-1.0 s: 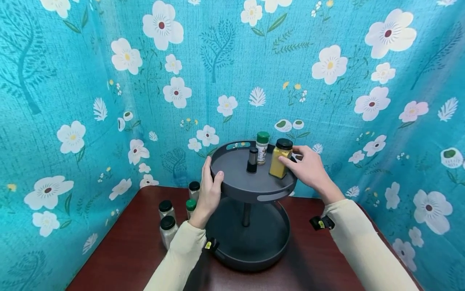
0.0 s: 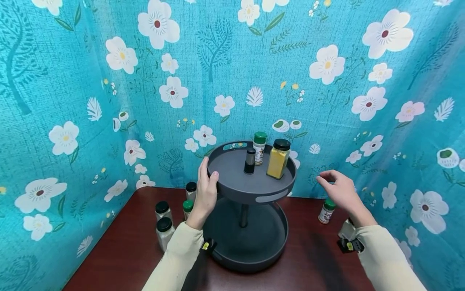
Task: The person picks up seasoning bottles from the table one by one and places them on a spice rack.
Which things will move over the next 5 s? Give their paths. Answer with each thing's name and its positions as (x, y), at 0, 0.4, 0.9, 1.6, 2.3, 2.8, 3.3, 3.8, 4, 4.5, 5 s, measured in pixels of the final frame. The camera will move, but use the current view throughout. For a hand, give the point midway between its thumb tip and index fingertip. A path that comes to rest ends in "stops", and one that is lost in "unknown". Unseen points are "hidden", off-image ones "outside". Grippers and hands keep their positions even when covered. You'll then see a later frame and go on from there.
right hand: (323, 176) (339, 186) (355, 198) (369, 209) (363, 220) (362, 225) (361, 228) (360, 231) stops

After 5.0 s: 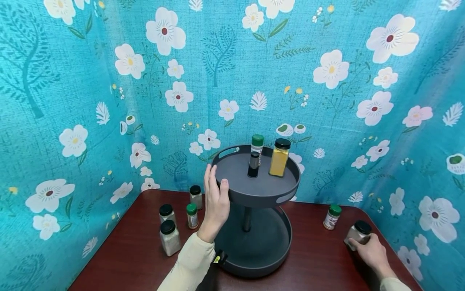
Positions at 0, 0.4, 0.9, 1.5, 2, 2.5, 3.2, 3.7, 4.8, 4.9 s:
black-capped jar of white seasoning: (358, 234) (358, 236) (357, 236) (356, 232) (352, 223) (350, 215) (347, 208) (346, 199) (341, 186) (342, 185)
right hand: (363, 239) (363, 240) (362, 240) (361, 235) (358, 225) (354, 220) (351, 211) (351, 203) (345, 189) (346, 187)

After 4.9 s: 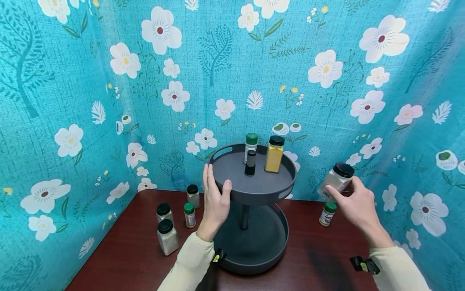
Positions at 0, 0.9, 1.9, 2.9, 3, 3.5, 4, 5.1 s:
black-capped jar of white seasoning: (336, 182) (330, 172) (322, 158) (296, 155) (294, 155) (282, 160) (278, 161) (274, 166)
right hand: (340, 185) (333, 173) (323, 161) (299, 157) (296, 158) (285, 162) (281, 165) (277, 168)

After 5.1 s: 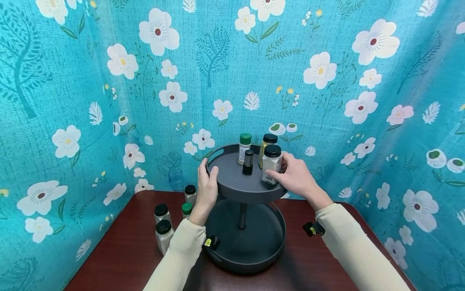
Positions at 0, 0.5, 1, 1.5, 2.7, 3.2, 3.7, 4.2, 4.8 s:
left hand: (214, 161) (214, 162) (212, 162) (211, 162) (214, 164) (215, 166) (216, 167) (218, 168) (218, 170)
right hand: (274, 167) (275, 169) (278, 167) (295, 154) (331, 183) (336, 192) (339, 198) (344, 205) (341, 209)

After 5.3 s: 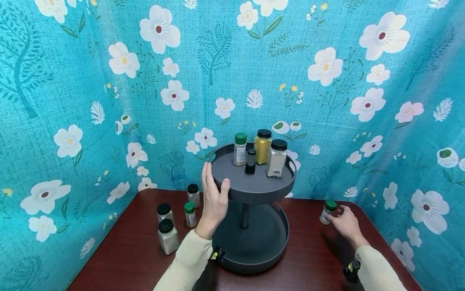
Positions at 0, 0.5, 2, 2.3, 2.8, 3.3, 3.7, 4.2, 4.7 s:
green-capped labeled seasoning bottle: (328, 212) (328, 213) (328, 213) (328, 213) (328, 213) (328, 213) (329, 213) (329, 211) (326, 201)
right hand: (339, 211) (337, 209) (334, 210) (334, 210) (334, 210) (334, 211) (334, 210) (333, 206) (329, 199)

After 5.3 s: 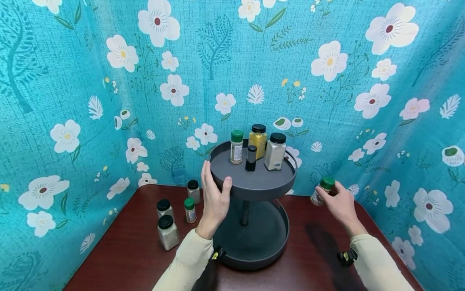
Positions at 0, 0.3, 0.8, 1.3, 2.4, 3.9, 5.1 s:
green-capped labeled seasoning bottle: (323, 191) (324, 185) (329, 172) (325, 160) (299, 152) (276, 168) (275, 167)
right hand: (326, 187) (327, 181) (330, 168) (327, 156) (300, 150) (276, 166) (285, 160)

